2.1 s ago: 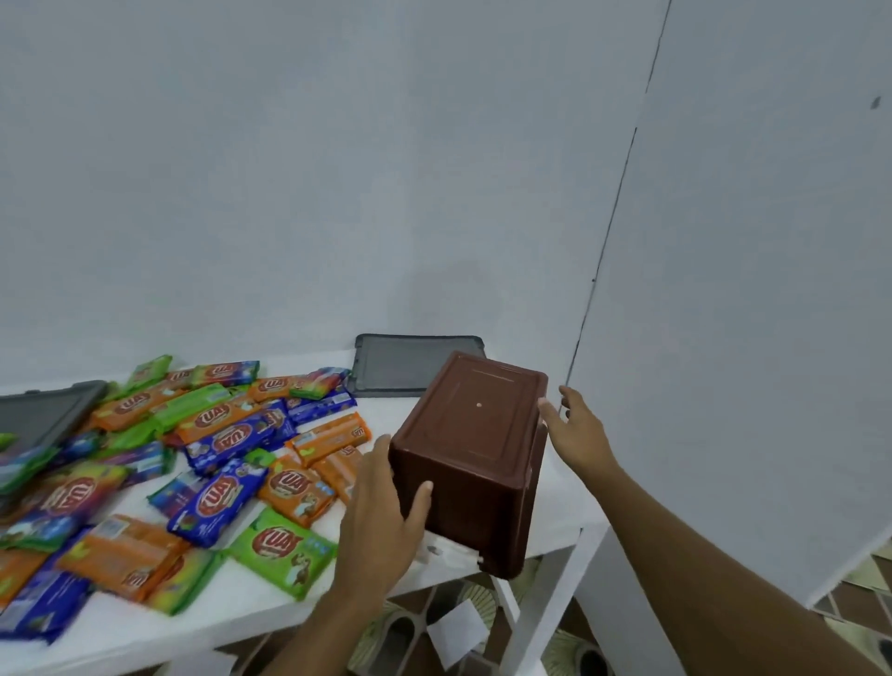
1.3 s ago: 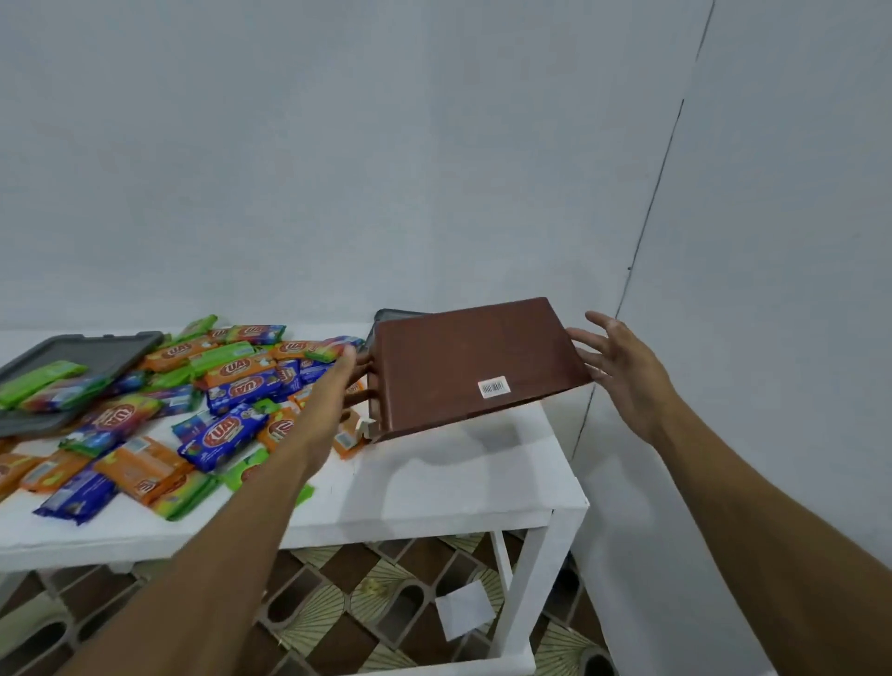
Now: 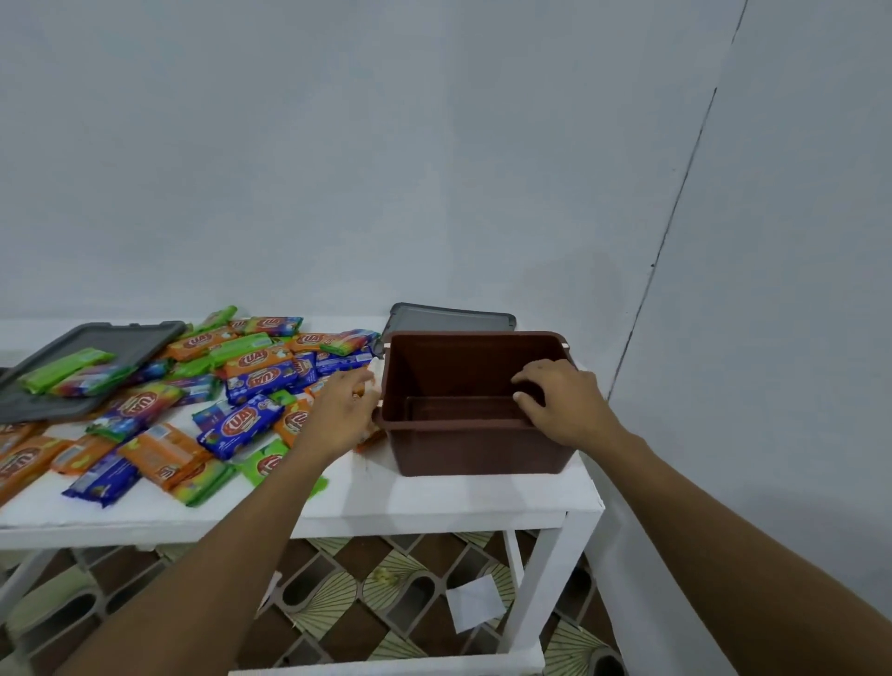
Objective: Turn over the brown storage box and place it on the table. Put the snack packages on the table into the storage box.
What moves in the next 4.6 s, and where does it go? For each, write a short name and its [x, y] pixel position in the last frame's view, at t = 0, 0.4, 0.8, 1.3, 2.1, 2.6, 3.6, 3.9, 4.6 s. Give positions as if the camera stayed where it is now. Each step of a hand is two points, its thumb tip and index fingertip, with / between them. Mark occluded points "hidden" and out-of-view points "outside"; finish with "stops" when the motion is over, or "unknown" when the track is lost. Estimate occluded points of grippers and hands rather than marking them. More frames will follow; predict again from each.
blue snack package: [241, 425] [241, 425] [241, 416] [236, 360] [443, 406] stops
green snack package: [272, 466] [272, 466] [266, 475] [292, 378] [509, 402] [507, 400] [490, 397] stops
blue snack package: [268, 379] [268, 379] [268, 379] [268, 379] [268, 379] [268, 379] [270, 374] [257, 398] [283, 359]
orange snack package: [297, 421] [297, 421] [297, 421] [297, 421] [297, 421] [297, 421] [297, 421] [293, 428] [339, 336]
left hand: [377, 384]/[374, 367] [254, 435]/[245, 403] [235, 453]/[229, 392] [234, 335]/[240, 354] [444, 391]/[450, 381] [429, 410]/[442, 383] [261, 397]/[260, 359] [239, 403]/[284, 377] [283, 380]/[301, 343]
right hand: [516, 391]/[513, 376] [346, 409]/[343, 400] [252, 504]/[294, 444] [287, 387]/[291, 364] [519, 388]/[505, 380] [505, 412]/[501, 384] [283, 415]/[299, 402] [268, 444]/[295, 423] [322, 337]/[323, 327]

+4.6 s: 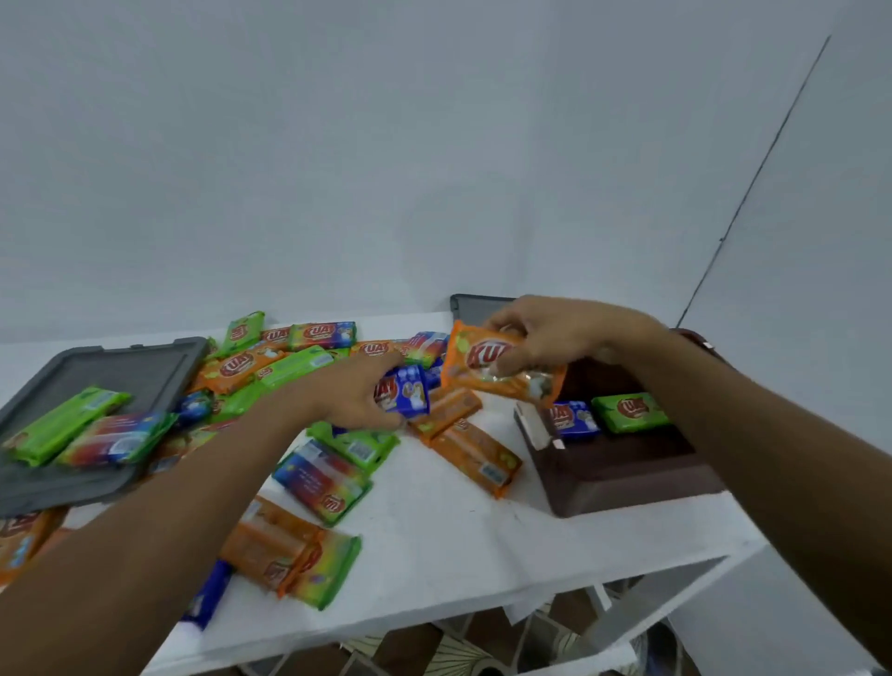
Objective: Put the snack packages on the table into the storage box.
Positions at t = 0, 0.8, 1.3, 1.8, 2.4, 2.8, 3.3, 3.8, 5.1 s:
blue snack package: [401, 392] [609, 456] [600, 462] stops
orange snack package: [499, 364] [659, 448] stops
orange snack package: [328, 383] [328, 383] [328, 383] [328, 383] [328, 383] [328, 383] [344, 420] [394, 374] [570, 414]
orange snack package: [477, 454] [477, 454] [477, 454] [477, 454] [477, 454] [477, 454] [440, 446] [494, 354] [638, 402]
left hand: [408, 420]/[409, 366] [602, 456]/[601, 450] [575, 429]/[579, 404] [582, 399]/[569, 384] [362, 434]/[364, 390] [345, 425]/[339, 390] [353, 449]/[343, 382] [402, 401]/[403, 337] [577, 428]/[570, 392]
right hand: [489, 370]/[483, 355] [689, 447]/[652, 440] [663, 416]/[649, 406] [658, 392]/[642, 387] [498, 366]/[505, 364] [441, 484]/[445, 446] [427, 427]/[425, 408] [491, 328]/[473, 324] [649, 409]/[643, 390]

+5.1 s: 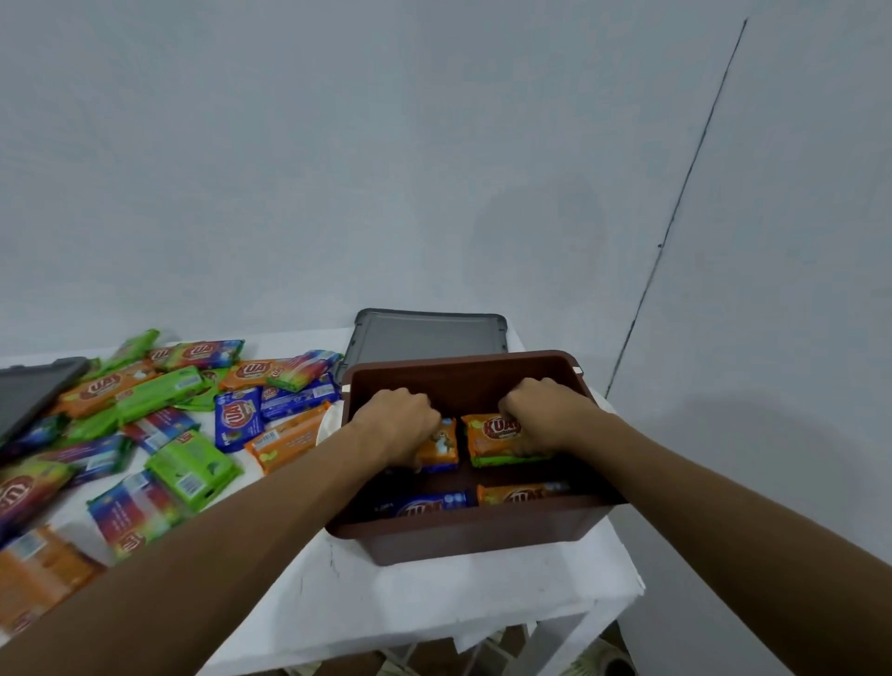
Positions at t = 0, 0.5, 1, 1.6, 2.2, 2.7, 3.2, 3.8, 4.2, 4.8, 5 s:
green snack package: [194, 468] [194, 468] [194, 468] [188, 476] [164, 426] [220, 374] [407, 431] [425, 496] [429, 498] [417, 504] [417, 504]
orange snack package: [288, 438] [288, 438] [288, 438] [278, 455] [259, 368] [381, 358] [524, 454] [519, 486] [512, 489] [524, 495] [524, 495]
left hand: [422, 463]/[428, 422] [423, 465]/[416, 424] [226, 428]/[232, 416] [176, 490]/[223, 438] [159, 413]/[208, 426] [243, 347]/[253, 356] [437, 414]/[430, 417] [430, 489]/[439, 481] [420, 493]/[447, 484] [429, 452]/[435, 430] [425, 443]/[428, 428]
right hand: [507, 443]/[507, 420] [521, 451]/[524, 424] [336, 369]/[340, 368] [288, 467]/[290, 431] [233, 346]/[242, 380] [360, 334]/[362, 348] [511, 449]/[498, 439] [523, 480]/[497, 470] [522, 489]/[498, 481] [511, 439]/[508, 435] [517, 437]/[513, 429]

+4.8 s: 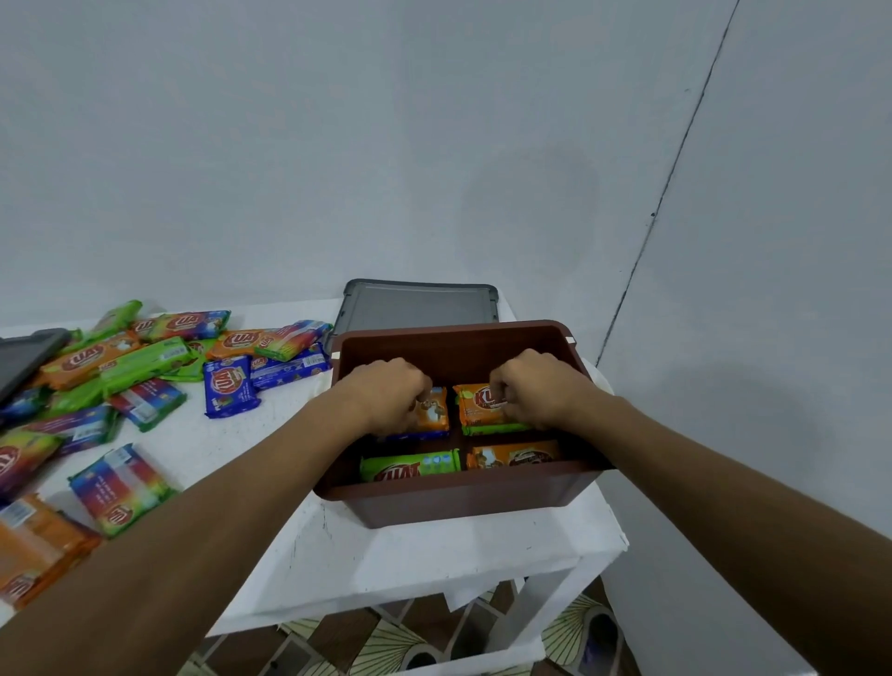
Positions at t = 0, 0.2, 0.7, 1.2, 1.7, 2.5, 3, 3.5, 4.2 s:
blue snack package: [229, 386] [229, 386] [229, 386] [226, 399] [220, 402] [255, 333] [420, 359] [426, 404] [424, 403]
rainbow snack package: [293, 340] [293, 340] [293, 340] [286, 341] [295, 347] [373, 317] [504, 377] [498, 390] [491, 395]
left hand: [420, 418]/[425, 397] [415, 409]/[418, 395] [272, 376]/[282, 367] [215, 422]/[231, 389] [208, 428]/[207, 371] [239, 365]/[251, 306] [413, 389]/[434, 322] [414, 416]/[426, 374] [414, 418]/[426, 365]
right hand: [501, 405]/[498, 401] [506, 403]/[503, 395] [392, 342]/[396, 343] [281, 367]/[267, 332] [263, 395]/[265, 344] [362, 275]/[357, 276] [512, 343]/[507, 342] [503, 373]/[508, 348] [495, 410]/[481, 380]

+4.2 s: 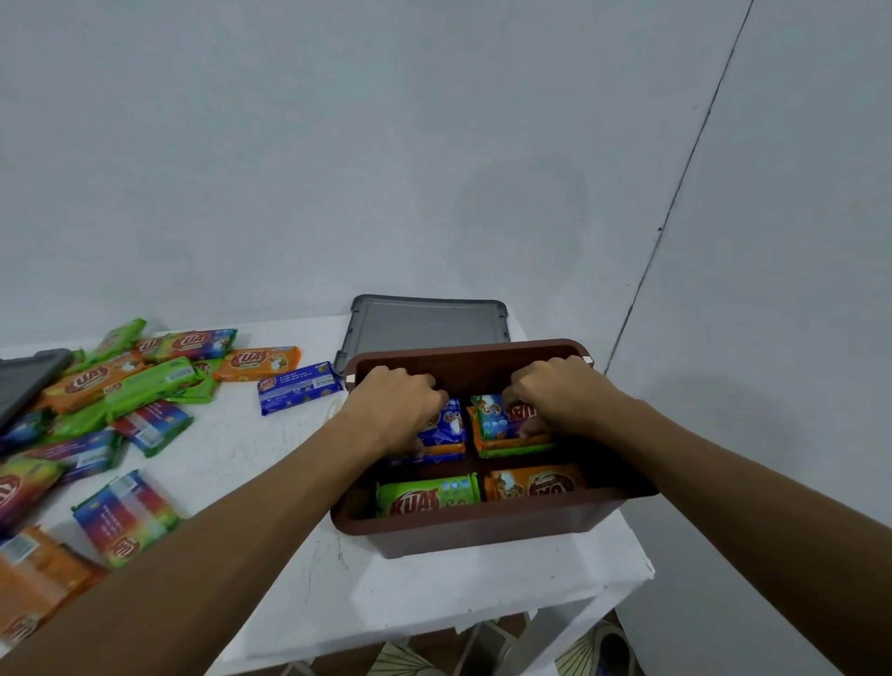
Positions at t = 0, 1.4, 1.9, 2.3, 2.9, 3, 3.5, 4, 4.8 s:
green snack package: [151, 386] [165, 387] [142, 385] [209, 361] [431, 462] [425, 480] [425, 484] [418, 498] [417, 500]
blue snack package: [300, 387] [276, 406] [266, 384] [338, 359] [534, 466] [536, 467] [537, 474] [540, 489] [538, 491]
left hand: [430, 442]/[441, 386] [155, 418]/[155, 373] [109, 359]/[113, 384] [208, 331]/[212, 346] [462, 443]/[444, 444] [447, 471]/[428, 469] [441, 469]/[439, 475] [436, 485]/[429, 489] [361, 380]/[364, 371]
right hand: [513, 433]/[498, 401] [275, 428]/[269, 386] [238, 358]/[258, 365] [296, 338]/[310, 350] [534, 462]/[516, 447] [539, 461]/[516, 448] [532, 450]/[505, 450] [535, 459]/[509, 469] [470, 378]/[452, 383]

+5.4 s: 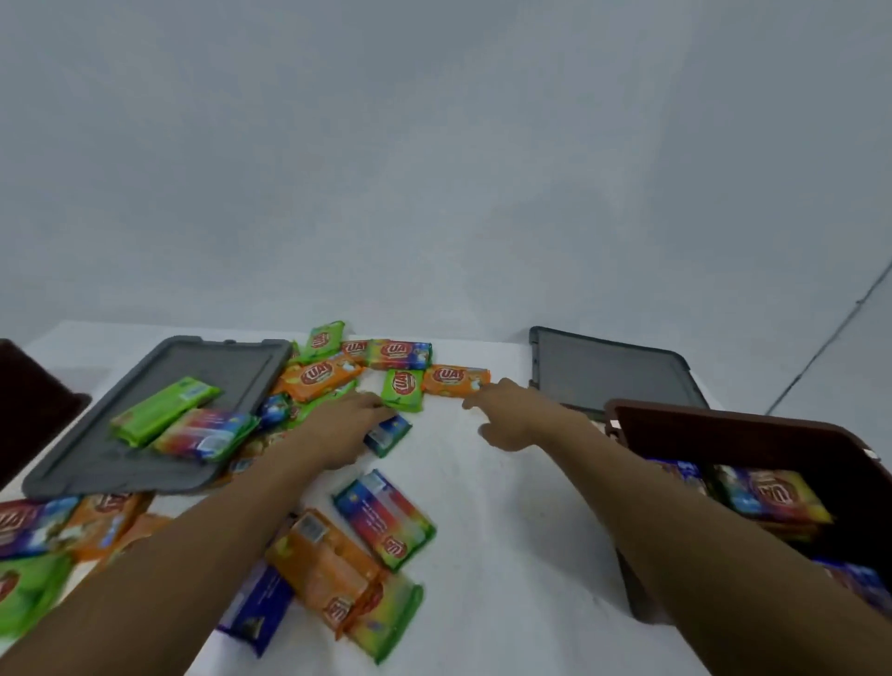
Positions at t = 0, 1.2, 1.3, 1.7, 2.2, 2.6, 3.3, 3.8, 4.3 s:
rainbow snack package: [385, 432] [451, 370] [485, 378] [697, 437] [694, 483] [682, 477] [670, 471] stops
orange snack package: [454, 379] [539, 397] [592, 400] [782, 470] [761, 486] [757, 483] [772, 482] stops
orange snack package: [323, 566] [323, 566] [323, 566] [323, 566] [323, 566] [323, 566] [323, 566] [343, 535] [369, 488]
rainbow snack package: [383, 517] [383, 517] [383, 517] [383, 517] [383, 517] [383, 517] [383, 517] [407, 517] [487, 475]
left hand: [360, 440]/[393, 406] [475, 390]/[458, 361] [508, 401]/[492, 359] [713, 472]/[710, 401] [692, 505]/[693, 453] [682, 502]/[676, 447] [330, 563]/[350, 514] [336, 537]/[346, 527] [367, 456]/[362, 483]
right hand: [480, 424]/[461, 398] [527, 423]/[527, 370] [577, 425]/[578, 374] [795, 502]/[768, 454] [784, 505]/[762, 458] [781, 512]/[767, 457] [438, 511]/[423, 486] [405, 562]/[428, 512] [476, 446]/[487, 461]

